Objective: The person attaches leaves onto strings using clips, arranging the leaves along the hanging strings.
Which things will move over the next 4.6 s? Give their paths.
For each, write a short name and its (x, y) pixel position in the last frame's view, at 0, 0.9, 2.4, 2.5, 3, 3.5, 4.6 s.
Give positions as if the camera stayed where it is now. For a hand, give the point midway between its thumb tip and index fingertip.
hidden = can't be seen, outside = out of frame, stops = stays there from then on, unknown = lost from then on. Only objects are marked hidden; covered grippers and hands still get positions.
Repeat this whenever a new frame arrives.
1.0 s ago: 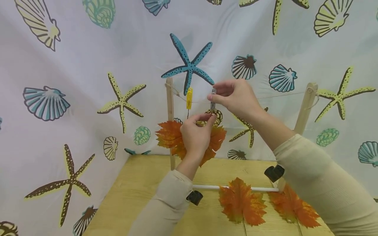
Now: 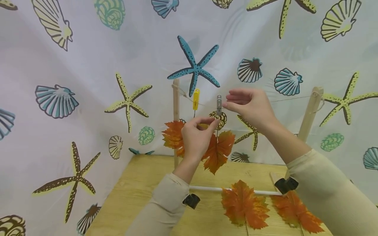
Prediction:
left hand: (205, 119) (209, 126) (218, 147) (218, 148) (218, 159) (220, 163) (227, 183)
right hand: (212, 101) (216, 118) (224, 150) (224, 152) (224, 168) (224, 174) (225, 196)

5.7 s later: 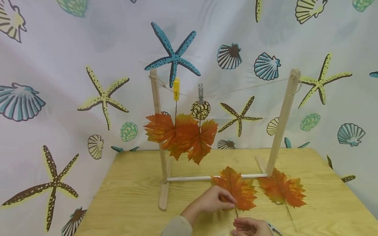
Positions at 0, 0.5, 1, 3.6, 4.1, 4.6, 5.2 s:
orange maple leaf: (235, 189) (234, 188) (235, 187) (189, 214) (188, 219) (193, 218) (196, 210)
yellow clothespin: (233, 235) (233, 235) (233, 235) hidden hidden (243, 225) (240, 216)
left hand: (221, 196) (222, 200) (225, 204) (214, 201) (212, 198) (212, 190) (210, 176)
right hand: (220, 213) (220, 216) (222, 222) unknown

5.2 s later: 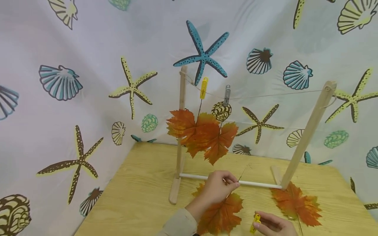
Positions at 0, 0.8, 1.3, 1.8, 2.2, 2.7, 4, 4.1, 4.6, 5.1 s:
orange maple leaf: (220, 210) (228, 194) (232, 186) (236, 179) (240, 170) (244, 163) (243, 146) (243, 146) (245, 141) (244, 139)
yellow clothespin: (255, 223) (256, 196) (259, 187) (262, 176) (265, 164) (263, 150) (259, 109) (260, 107) (259, 91) (255, 92)
left hand: (225, 178) (228, 163) (230, 158) (233, 152) (237, 144) (237, 137) (235, 122) (235, 121) (236, 118) (235, 113)
right hand: (239, 205) (240, 184) (243, 175) (246, 166) (249, 155) (248, 140) (245, 103) (246, 101) (245, 88) (241, 88)

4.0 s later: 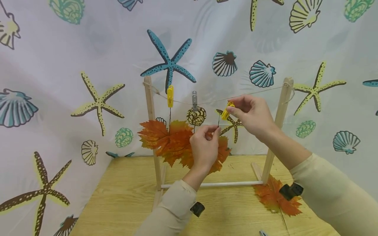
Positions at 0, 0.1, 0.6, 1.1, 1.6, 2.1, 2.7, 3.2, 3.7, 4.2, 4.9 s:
orange maple leaf: (209, 152) (209, 152) (209, 147) (208, 144) (205, 143) (203, 143) (203, 144) (208, 142) stops
yellow clothespin: (227, 111) (227, 109) (224, 94) (221, 95) (218, 97) stops
left hand: (207, 126) (207, 125) (207, 122) (205, 118) (203, 116) (203, 119) (205, 123) (210, 129) (216, 135) (219, 141) (224, 149)
right hand: (213, 107) (214, 105) (210, 92) (207, 93) (204, 95) (202, 96) (203, 98) (210, 99) (212, 111) (218, 124) (226, 140)

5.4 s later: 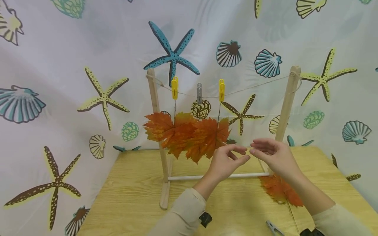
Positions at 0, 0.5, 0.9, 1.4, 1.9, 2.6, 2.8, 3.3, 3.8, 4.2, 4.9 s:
blue-gray clothespin: (274, 228) (274, 228) (274, 228) (274, 228) (274, 228) (274, 228) (274, 228) (274, 228) (276, 229) (276, 230) (297, 225)
left hand: (233, 150) (239, 159) (240, 165) (242, 171) (248, 176) (260, 185) (264, 188) (276, 195) (278, 197) (279, 198) (282, 199)
right hand: (236, 142) (242, 154) (244, 161) (247, 173) (253, 185) (260, 206) (262, 211) (264, 213) (264, 213) (266, 216) (286, 209)

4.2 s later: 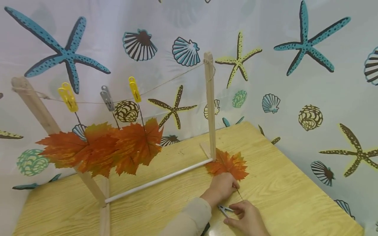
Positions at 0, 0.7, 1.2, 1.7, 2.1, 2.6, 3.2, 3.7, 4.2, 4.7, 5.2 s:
orange maple leaf: (227, 166) (228, 169) (226, 174) (217, 178) (199, 179) (178, 183) (181, 186) (185, 177) (180, 164) (178, 153) (173, 145)
blue-gray clothespin: (226, 211) (241, 201) (246, 202) (244, 197) (240, 186) (231, 169) (219, 152) (206, 133) (198, 121) (192, 109) (185, 97)
left hand: (223, 182) (225, 183) (224, 192) (220, 193) (211, 184) (198, 174) (187, 158) (181, 143) (175, 133) (171, 124) (166, 113)
right hand: (213, 204) (228, 192) (230, 191) (231, 187) (225, 177) (217, 161) (202, 146) (189, 130) (181, 119) (175, 108) (167, 96)

